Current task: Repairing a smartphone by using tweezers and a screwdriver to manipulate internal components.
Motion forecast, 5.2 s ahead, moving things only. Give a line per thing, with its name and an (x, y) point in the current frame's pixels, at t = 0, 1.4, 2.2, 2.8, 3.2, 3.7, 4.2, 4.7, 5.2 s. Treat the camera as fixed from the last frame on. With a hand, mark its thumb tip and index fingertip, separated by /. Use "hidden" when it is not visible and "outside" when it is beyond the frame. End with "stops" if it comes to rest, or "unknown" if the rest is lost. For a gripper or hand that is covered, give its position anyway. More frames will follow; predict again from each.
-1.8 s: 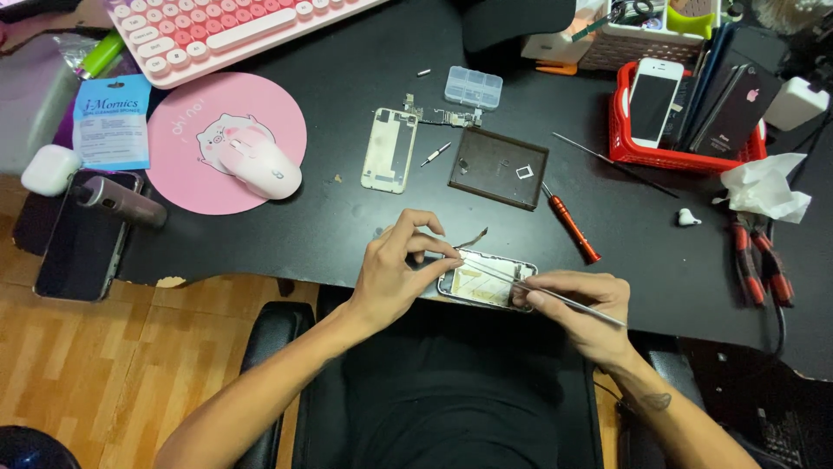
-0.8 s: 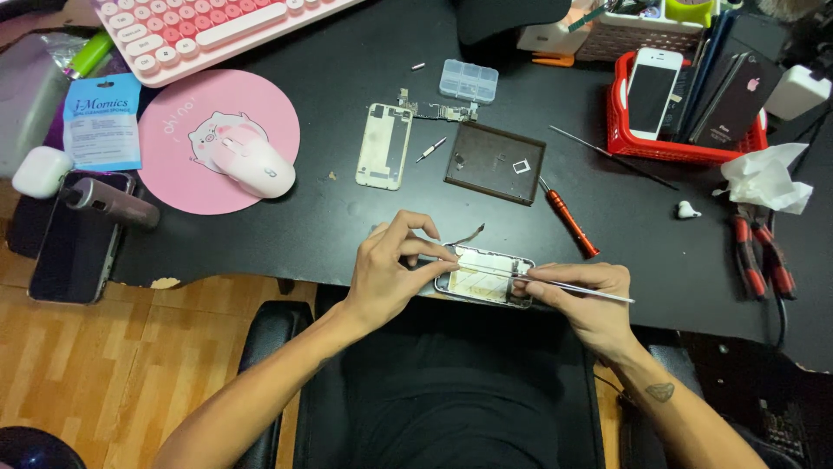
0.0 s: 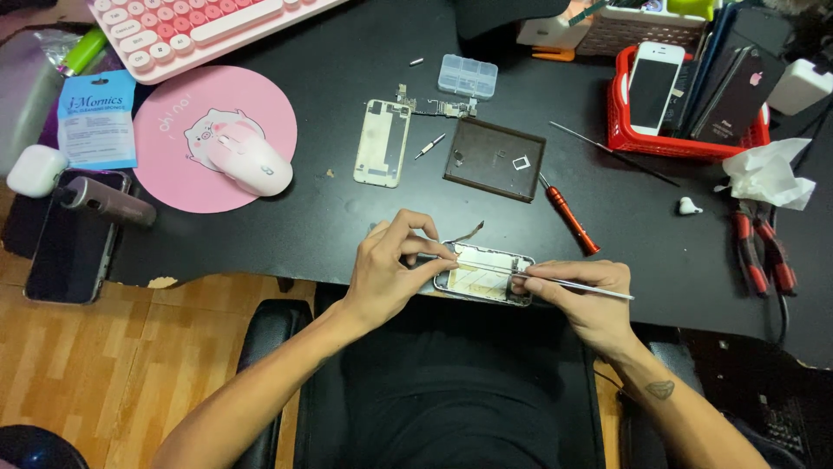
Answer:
silver metal tweezers: (545, 279) (581, 278) (574, 276) (561, 281) (563, 281) (639, 205) (612, 190) stops
red precision screwdriver: (570, 218) (570, 218) (570, 218) (570, 218) (570, 218) (570, 218) (570, 218) (580, 215) (589, 242)
left hand: (456, 261)/(435, 242) (461, 299)/(438, 246) (458, 304)/(430, 243) (472, 277)/(464, 247) (479, 271)/(471, 255) (473, 261)/(459, 253) (470, 262)/(453, 255) (466, 259)/(450, 258) (473, 263)/(459, 263)
right hand: (522, 287)/(524, 272) (549, 270)/(557, 267) (542, 266)/(553, 267) (535, 281)/(545, 275) (538, 286)/(547, 278) (604, 214)/(624, 186) (600, 228)/(613, 196) (577, 231)/(589, 236) (575, 245)/(574, 236)

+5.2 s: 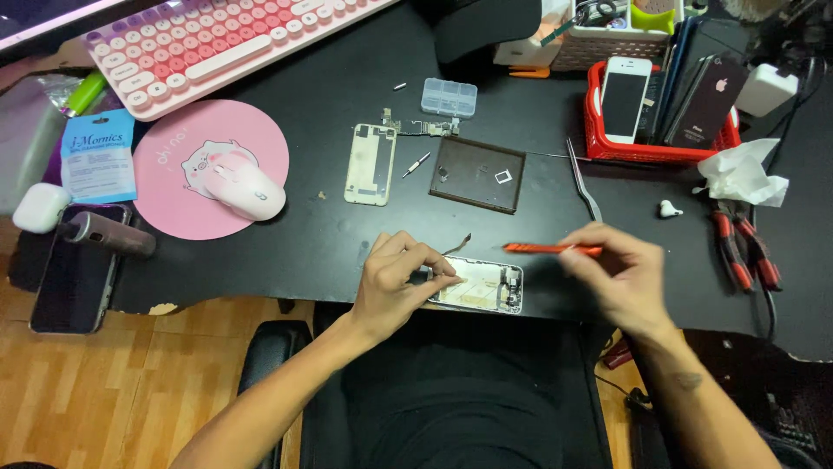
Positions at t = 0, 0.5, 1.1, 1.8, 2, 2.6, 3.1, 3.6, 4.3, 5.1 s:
red precision screwdriver: (549, 249) (517, 270) (511, 274) (467, 276) (461, 258) (465, 249) (470, 247) (461, 245) (492, 252) (479, 280)
left hand: (460, 275)/(446, 276) (458, 276)/(439, 271) (456, 272)/(434, 270) (450, 266)/(433, 262) (449, 256)/(430, 247) (413, 265)/(415, 228) (449, 319)/(433, 230) stops
right hand: (558, 252)/(557, 243) (525, 269)/(521, 264) (523, 273)/(524, 266) (471, 273)/(481, 251) (472, 251)/(478, 222) (477, 248)/(483, 211) (481, 251)/(487, 213) (477, 250)/(483, 212) (520, 254)/(506, 228) (463, 278)/(463, 273)

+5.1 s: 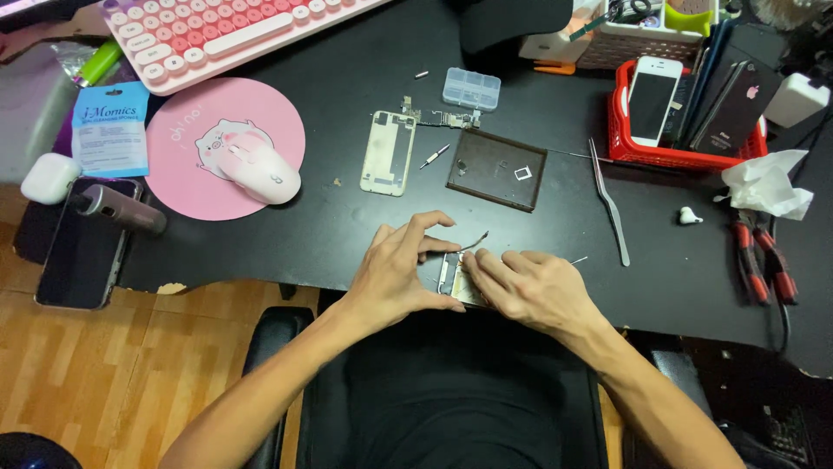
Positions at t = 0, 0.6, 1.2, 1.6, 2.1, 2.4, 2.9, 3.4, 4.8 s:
red precision screwdriver: (527, 279) (527, 277) (502, 299) (500, 293) (488, 273) (490, 273) (500, 277) (499, 277) (523, 251)
right hand: (480, 275)/(480, 269) (483, 269)/(488, 273) (478, 280)/(474, 272) (474, 280)/(466, 266) (465, 282)/(466, 259) (471, 277)/(474, 267) (475, 283)/(471, 264) (470, 287)/(468, 264) (530, 249)/(507, 247)

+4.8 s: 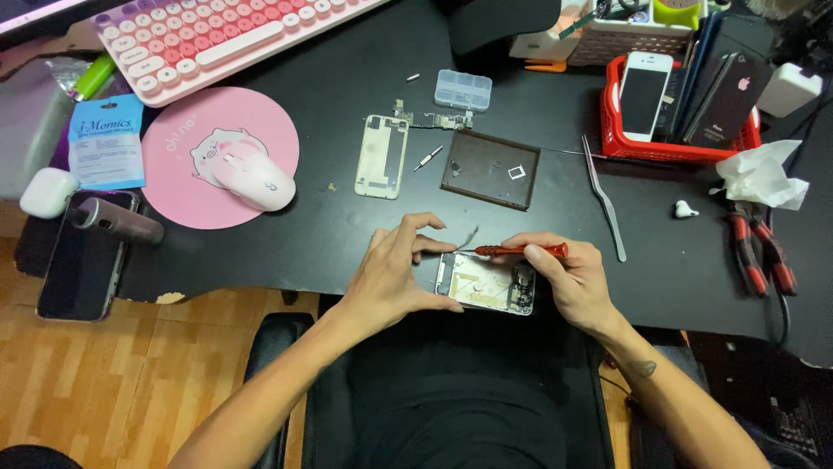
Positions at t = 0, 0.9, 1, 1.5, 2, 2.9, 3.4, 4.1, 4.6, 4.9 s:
silver metal tweezers: (604, 198) (604, 198) (604, 198) (604, 198) (604, 198) (604, 198) (604, 198) (605, 196) (563, 261) (540, 264)
red precision screwdriver: (517, 250) (517, 255) (517, 255) (516, 258) (514, 261) (516, 261) (569, 260) (546, 243) stops
right hand: (523, 248)/(501, 246) (524, 249)/(502, 251) (525, 250)/(504, 251) (522, 253)/(500, 256) (515, 256)/(495, 259) (516, 256)/(495, 261) (566, 226)/(554, 261) (602, 194)/(612, 191) (560, 270)/(552, 250) (538, 262)/(531, 264)

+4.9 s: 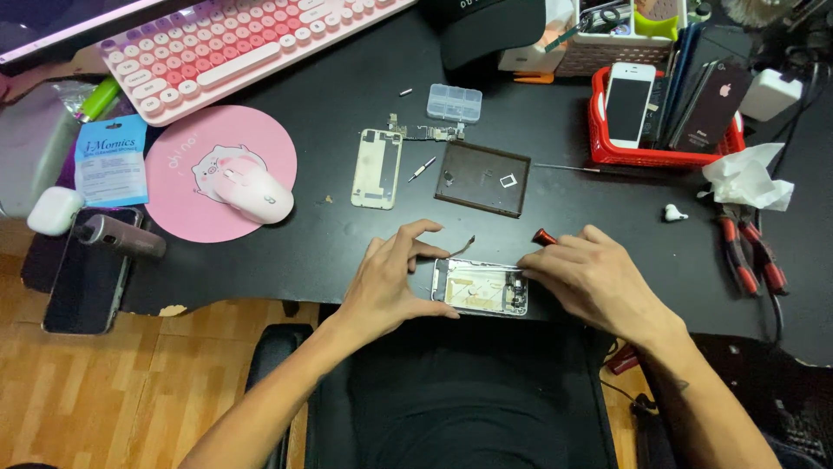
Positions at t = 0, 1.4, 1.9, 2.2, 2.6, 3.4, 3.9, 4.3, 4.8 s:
silver metal tweezers: (531, 270) (525, 266) (519, 269) (516, 266) stops
left hand: (455, 320)/(436, 232) (456, 322)/(435, 232) (455, 320)/(435, 231) (466, 317)/(442, 266) (465, 304)/(443, 280) stops

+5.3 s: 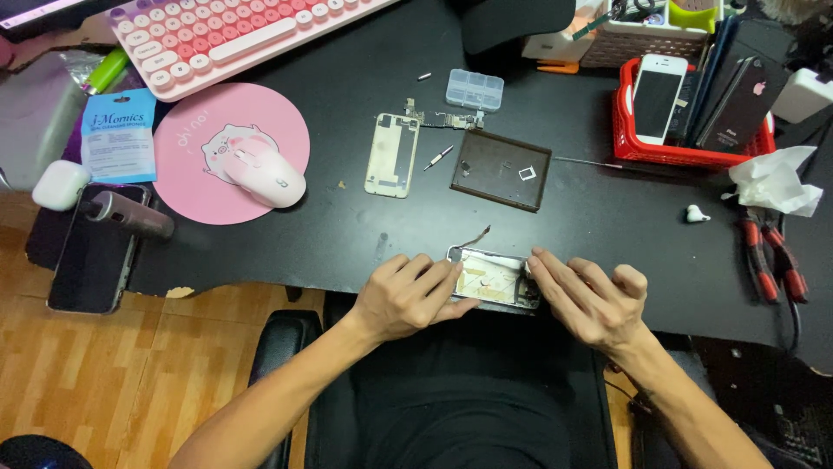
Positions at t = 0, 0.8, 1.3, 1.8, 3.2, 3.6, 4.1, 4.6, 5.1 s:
left hand: (479, 294)/(460, 267) (480, 296)/(460, 267) (478, 295)/(458, 268) (480, 298)/(458, 266) (454, 251)/(443, 238) (455, 253)/(445, 241) (455, 254)/(443, 249) (453, 254)/(440, 253) (453, 254)/(438, 255)

